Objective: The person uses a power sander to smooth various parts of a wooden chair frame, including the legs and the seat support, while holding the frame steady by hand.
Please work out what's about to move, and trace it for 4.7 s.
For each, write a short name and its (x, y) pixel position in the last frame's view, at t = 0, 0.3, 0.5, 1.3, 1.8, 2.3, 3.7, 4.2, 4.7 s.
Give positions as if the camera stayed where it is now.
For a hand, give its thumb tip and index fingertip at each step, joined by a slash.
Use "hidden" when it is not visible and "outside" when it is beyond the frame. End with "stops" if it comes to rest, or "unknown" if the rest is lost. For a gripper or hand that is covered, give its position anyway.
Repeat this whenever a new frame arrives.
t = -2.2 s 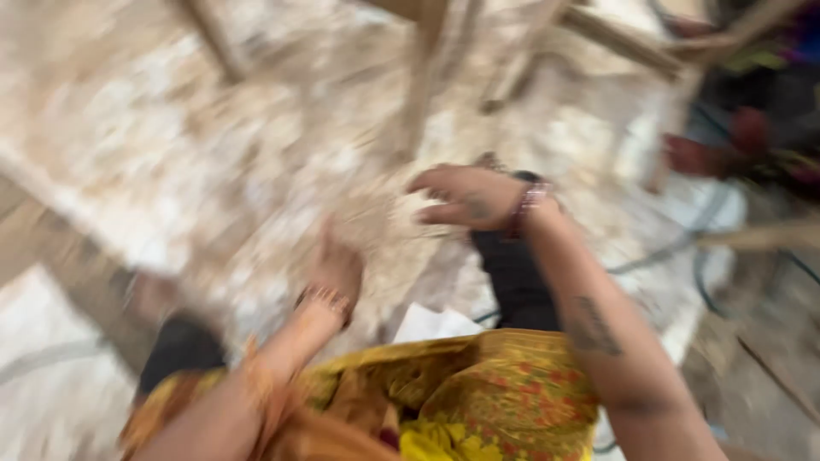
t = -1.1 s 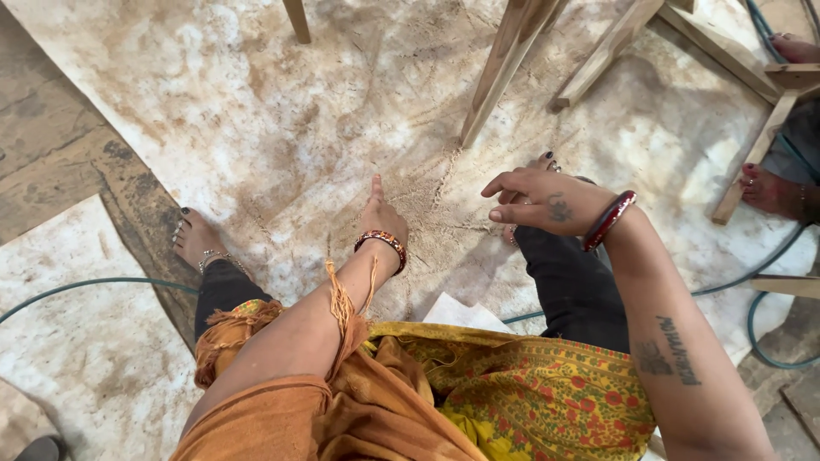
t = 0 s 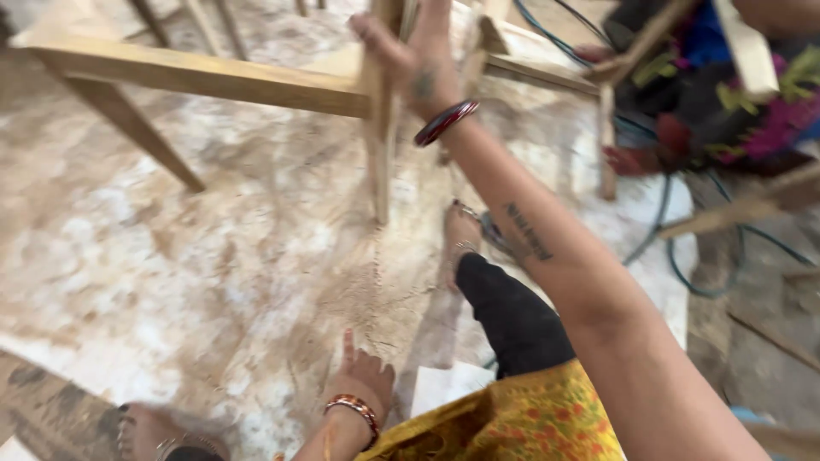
wooden chair frame: (269, 77) (249, 88) (261, 88) (259, 165) (231, 155) (249, 175) (152, 217) (209, 218) (201, 208)
left hand: (382, 395)/(386, 371) (389, 418)/(392, 376) (389, 421)/(394, 375) (321, 397)/(326, 354) (395, 400)/(372, 375) (180, 440)/(188, 440) outside outside (7, 282)/outside
right hand: (370, 32)/outside (384, 17)/outside (413, 72)/(427, 27) (359, 389)/(335, 332) (367, 347)/(320, 304) (401, 276)/(437, 182) (373, 239)/(371, 215) (413, 274)/(409, 246) (422, 332)/(405, 291)

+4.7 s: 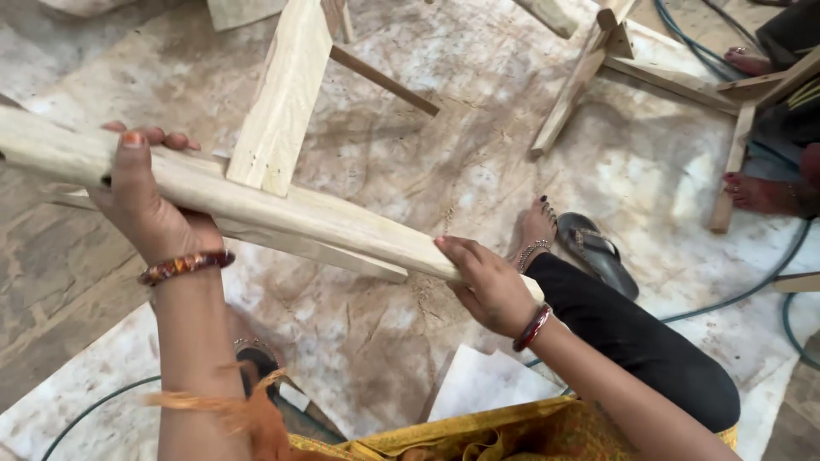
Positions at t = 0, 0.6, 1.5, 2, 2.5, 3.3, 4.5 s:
wooden chair frame: (282, 128) (243, 95) (323, 165) (333, 206) (363, 182) (365, 267) (332, 241)
power sander: hidden hidden hidden hidden hidden (675, 361) (797, 264)
left hand: (133, 131)/(117, 121) (117, 135)/(94, 127) (305, 244)/(262, 258) (326, 274)/(289, 282) (351, 237)/(318, 226) (295, 305)/(298, 292) (323, 341)/(316, 325)
right hand: (452, 282)/(441, 237) (459, 278)/(453, 238) (616, 227)/(582, 196) (629, 234)/(598, 199) (595, 229)/(589, 184) (762, 406)/(770, 375) (789, 290)/outside

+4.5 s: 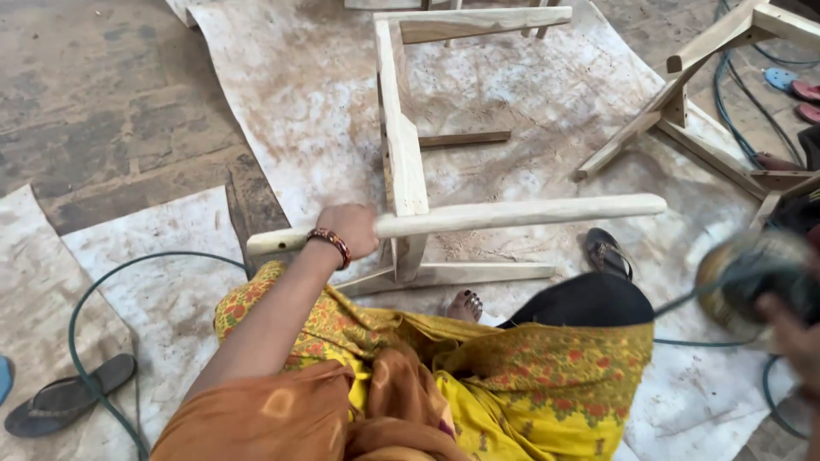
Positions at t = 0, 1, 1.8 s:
wooden chair frame: (407, 160) (414, 101) (414, 101)
power sander: (756, 284) outside (468, 174)
left hand: (369, 235)/(366, 226) (811, 47)/outside (446, 133)/(436, 134)
right hand: (749, 316)/(786, 297) outside (746, 297)/(733, 292)

